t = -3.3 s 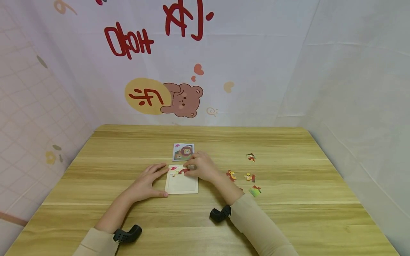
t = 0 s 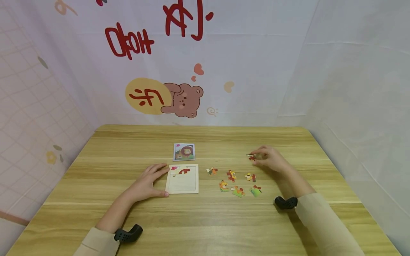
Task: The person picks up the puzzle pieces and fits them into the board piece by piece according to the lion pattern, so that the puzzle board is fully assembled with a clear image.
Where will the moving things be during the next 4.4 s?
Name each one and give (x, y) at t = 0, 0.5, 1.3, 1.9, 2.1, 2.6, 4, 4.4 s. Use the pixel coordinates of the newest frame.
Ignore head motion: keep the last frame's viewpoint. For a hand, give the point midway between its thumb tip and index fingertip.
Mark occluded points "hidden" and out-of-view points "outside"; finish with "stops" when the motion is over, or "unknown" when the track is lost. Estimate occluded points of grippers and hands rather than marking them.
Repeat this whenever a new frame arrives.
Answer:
dark green and brown corner puzzle piece: (251, 157) (251, 157) (251, 157) (247, 156) (245, 156) (235, 158) (197, 168) (193, 169)
right hand: (253, 159) (252, 158) (253, 160) (248, 159) (245, 159) (236, 162) (195, 172) (191, 173)

